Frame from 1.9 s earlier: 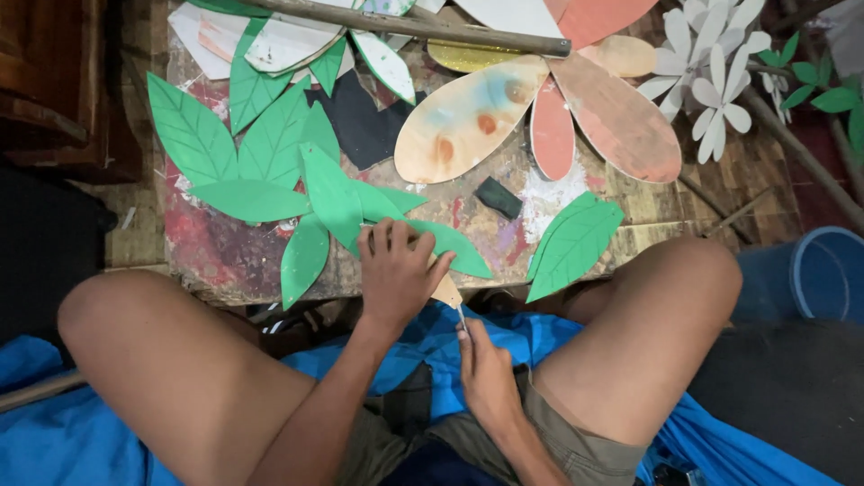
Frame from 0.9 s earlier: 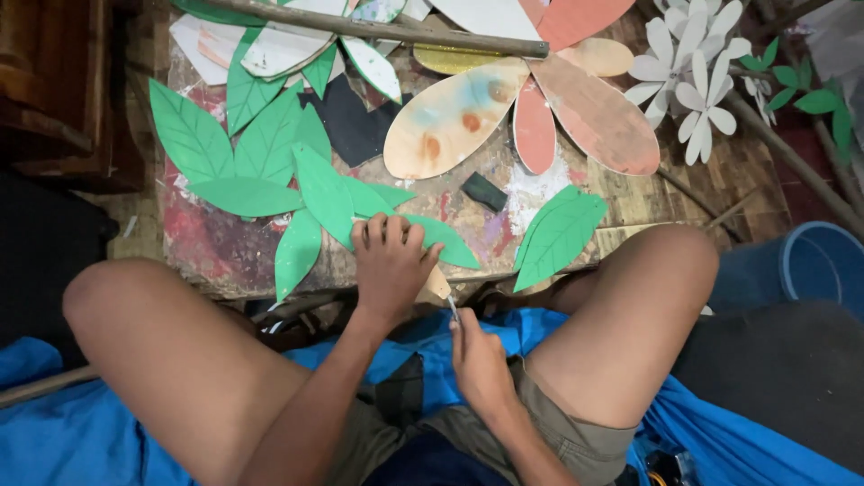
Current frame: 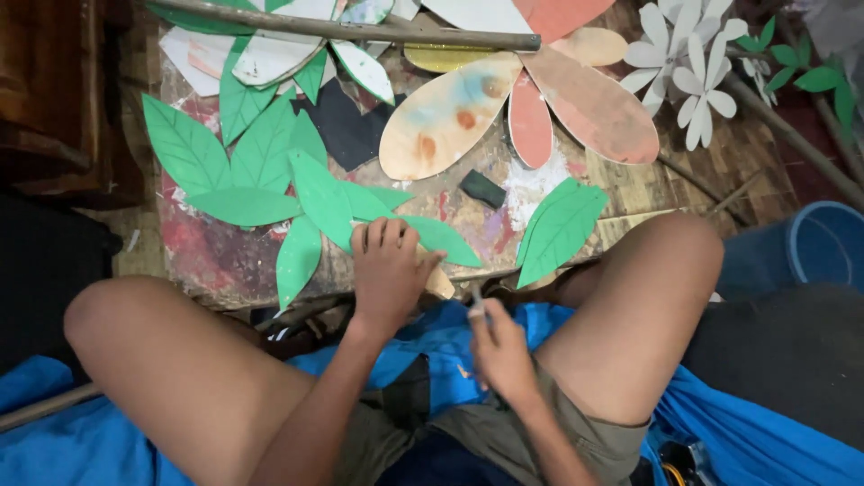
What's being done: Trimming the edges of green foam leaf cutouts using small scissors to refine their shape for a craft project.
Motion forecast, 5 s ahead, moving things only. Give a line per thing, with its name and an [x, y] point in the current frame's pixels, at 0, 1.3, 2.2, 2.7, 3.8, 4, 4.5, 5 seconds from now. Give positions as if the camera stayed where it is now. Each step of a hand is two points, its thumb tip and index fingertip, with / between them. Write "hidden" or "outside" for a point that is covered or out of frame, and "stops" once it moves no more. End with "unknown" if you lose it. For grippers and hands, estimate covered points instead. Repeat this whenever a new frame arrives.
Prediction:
small black-handled cutting tool: [479, 305] [518, 304] [521, 301] [511, 305] [507, 328] [507, 333] [509, 331] [502, 329]
green foam leaf with tan back: [435, 281] [470, 311] [473, 313] [470, 319] [464, 311] [465, 309] [463, 312] [455, 330]
left hand: [441, 254]/[413, 236] [462, 326]/[446, 325] [472, 322]/[451, 340] [468, 330]/[451, 340] [464, 317]/[460, 315] [458, 323]/[452, 316] [462, 326]/[458, 314] [455, 311]/[463, 292]
right hand: [474, 314]/[468, 320] [504, 299]/[510, 294] [512, 296]/[509, 296] [508, 296]/[505, 301] [496, 292]/[495, 296] [503, 302]/[493, 300] [502, 306]/[506, 301] [489, 293]/[489, 307]

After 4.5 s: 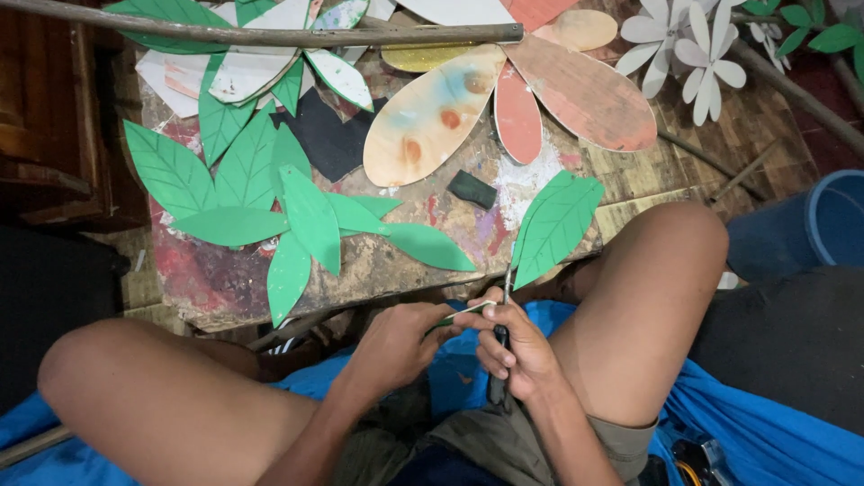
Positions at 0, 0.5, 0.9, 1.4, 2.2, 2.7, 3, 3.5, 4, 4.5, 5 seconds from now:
small black-handled cutting tool: [502, 337] [495, 335] [490, 322] [473, 318] [470, 314] [471, 320] [467, 322] stops
green foam leaf with tan back: [452, 320] [444, 340] [438, 345] [436, 348] [428, 348] [431, 354] stops
left hand: [451, 336]/[447, 323] [441, 322]/[449, 301] [450, 310]/[459, 285] [445, 298]/[443, 285] [450, 299]/[448, 273] [457, 302]/[462, 280] [445, 299]/[453, 272] [429, 301]/[437, 276] [433, 302]/[439, 276] [439, 305]/[447, 279] [452, 309]/[454, 293]
right hand: [494, 312]/[497, 307] [479, 299]/[480, 313] [473, 303]/[458, 317] [459, 321]/[448, 312] [451, 319]/[446, 323] [451, 321]/[447, 319] [447, 329]/[445, 311] [441, 339]/[440, 317] [445, 333]/[444, 328] [450, 330]/[439, 322] [447, 331]/[450, 332]

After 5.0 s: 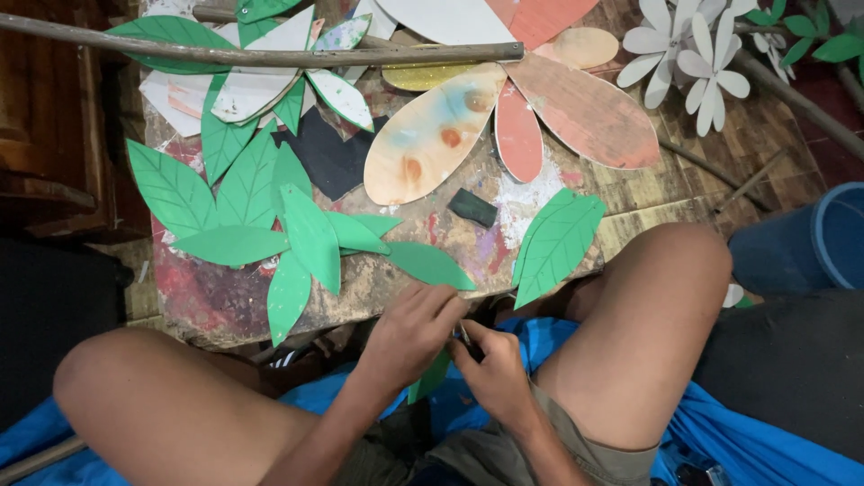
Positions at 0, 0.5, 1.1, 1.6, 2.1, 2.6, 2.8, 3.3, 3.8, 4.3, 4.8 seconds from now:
left hand: [456, 325]/[458, 309] [432, 321]/[441, 294] [437, 318]/[440, 298] [443, 321]/[444, 300] [437, 322]/[447, 298] [428, 312]/[436, 295] [426, 317]/[442, 291] [424, 316]/[428, 298] [435, 314]/[427, 303] [435, 315]/[434, 300] [429, 314]/[434, 300]
right hand: [451, 346]/[454, 347] [445, 348]/[437, 336] [449, 346]/[443, 344] [445, 348]/[444, 344] [446, 344]/[450, 342] [440, 354]/[436, 333] [440, 356]/[433, 327] [442, 355]/[434, 336] [438, 352]/[432, 346] [443, 351]/[435, 341] [442, 352]/[431, 328]

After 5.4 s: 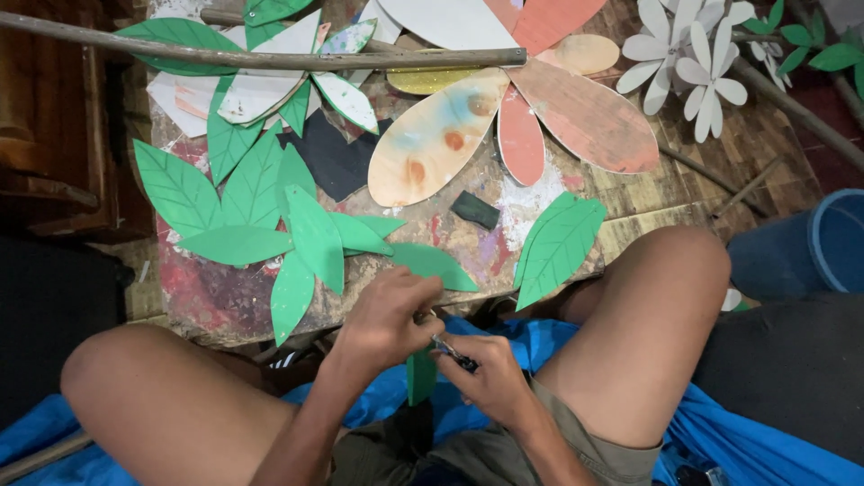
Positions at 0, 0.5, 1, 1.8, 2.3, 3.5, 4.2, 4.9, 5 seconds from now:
left hand: [426, 321]/[420, 308] [431, 317]/[422, 309] [434, 312]/[425, 307] [435, 314]/[429, 304] [443, 307]/[430, 301] [448, 308]/[434, 305] [440, 303]/[433, 301] stops
right hand: [438, 360]/[434, 357] [439, 360]/[433, 354] [442, 354]/[432, 349] [448, 352]/[443, 352] [445, 348]/[443, 352] [446, 345]/[447, 355] stops

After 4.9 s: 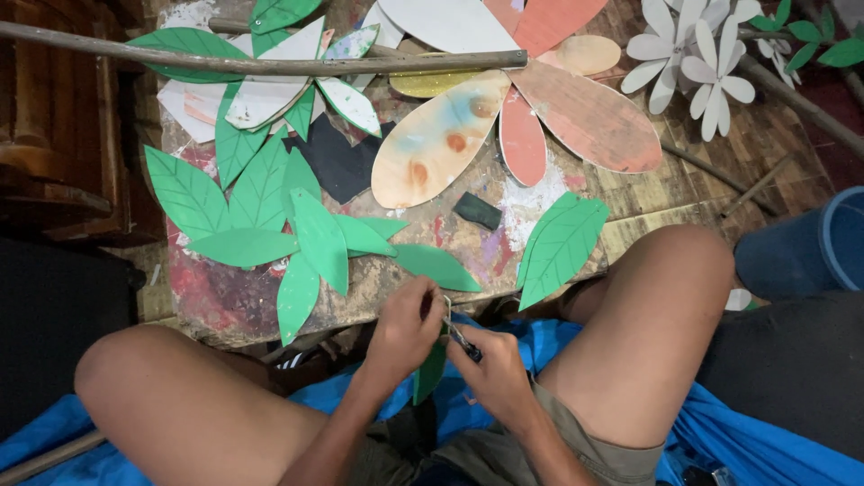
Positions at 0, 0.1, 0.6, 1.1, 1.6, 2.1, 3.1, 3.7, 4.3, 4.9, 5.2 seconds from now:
small black-handled cutting tool: [466, 344] [467, 344] [466, 342] [467, 342] [466, 343] [474, 341] [468, 347] [481, 340] [489, 325] [455, 358] [459, 253]
green foam leaf with tan back: [429, 369] [431, 363] [428, 358] [428, 361] [428, 361] [431, 360] [428, 361] [431, 358] [378, 294] [366, 252] [362, 255]
left hand: [440, 302]/[435, 303] [443, 301]/[439, 299] [435, 303]/[442, 303] [443, 311]/[442, 313] [441, 313]/[439, 312] [444, 309]/[444, 301] [439, 307]/[439, 298] [445, 307]/[442, 302] [345, 252]/[355, 252] [299, 252]/[291, 245] [284, 240]/[264, 240]
right hand: [450, 347]/[453, 355] [452, 345]/[454, 353] [450, 343]/[446, 346] [456, 347]/[458, 351] [453, 348]/[447, 345] [455, 332]/[457, 307] [452, 346]/[449, 319] [466, 332]/[462, 302] [476, 320]/[476, 294] [438, 336]/[432, 297] [462, 260]/[446, 232]

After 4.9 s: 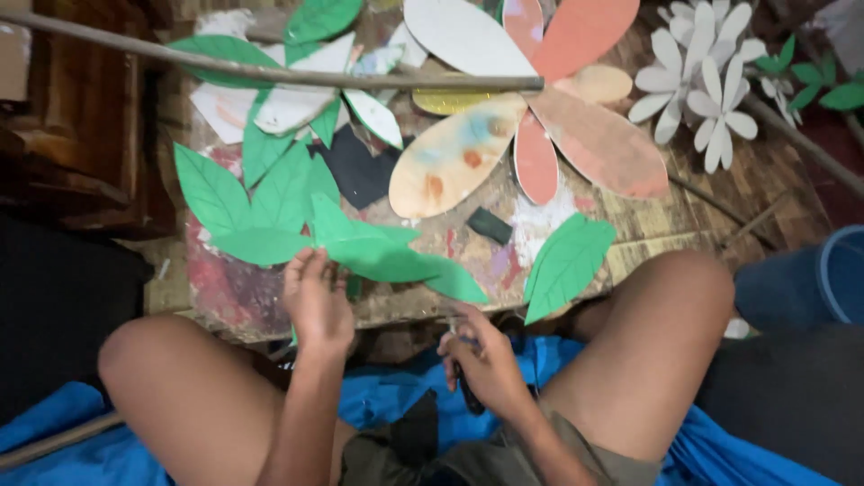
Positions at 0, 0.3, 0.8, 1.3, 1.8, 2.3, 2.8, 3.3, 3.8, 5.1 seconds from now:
small black-handled cutting tool: [464, 367] [473, 265] [476, 277] [540, 239] [492, 276] [434, 286] [418, 281] [425, 292] [421, 282] [435, 287]
green foam leaf with tan back: [382, 259] [379, 262] [420, 323] [422, 282] [432, 298] [423, 300] hidden hidden hidden hidden
plain green foam leaf: [452, 279] [452, 279] [441, 274] [495, 243] [428, 271] [447, 277] [453, 286] [453, 284] [445, 277] [424, 283]
plain green foam leaf: [377, 245] [377, 245] [377, 245] [405, 217] [342, 238] [367, 248] [363, 249] [365, 252] stops
left hand: [319, 256]/[311, 248] [307, 243]/[287, 242] [379, 278]/[383, 269] [360, 258]/[342, 233] [352, 235]/[371, 220] [385, 250]/[400, 236] [385, 252]/[398, 236] [388, 254]/[397, 237] [388, 254]/[397, 236] [392, 255]/[414, 248]
right hand: [449, 344]/[445, 306] [475, 272]/[461, 244] [455, 305]/[469, 268] [508, 271]/[526, 239] [465, 282]/[484, 260] [438, 295]/[430, 278] [424, 304]/[421, 292] [426, 297]/[416, 293] [428, 292]/[421, 289] [434, 294]/[428, 290]

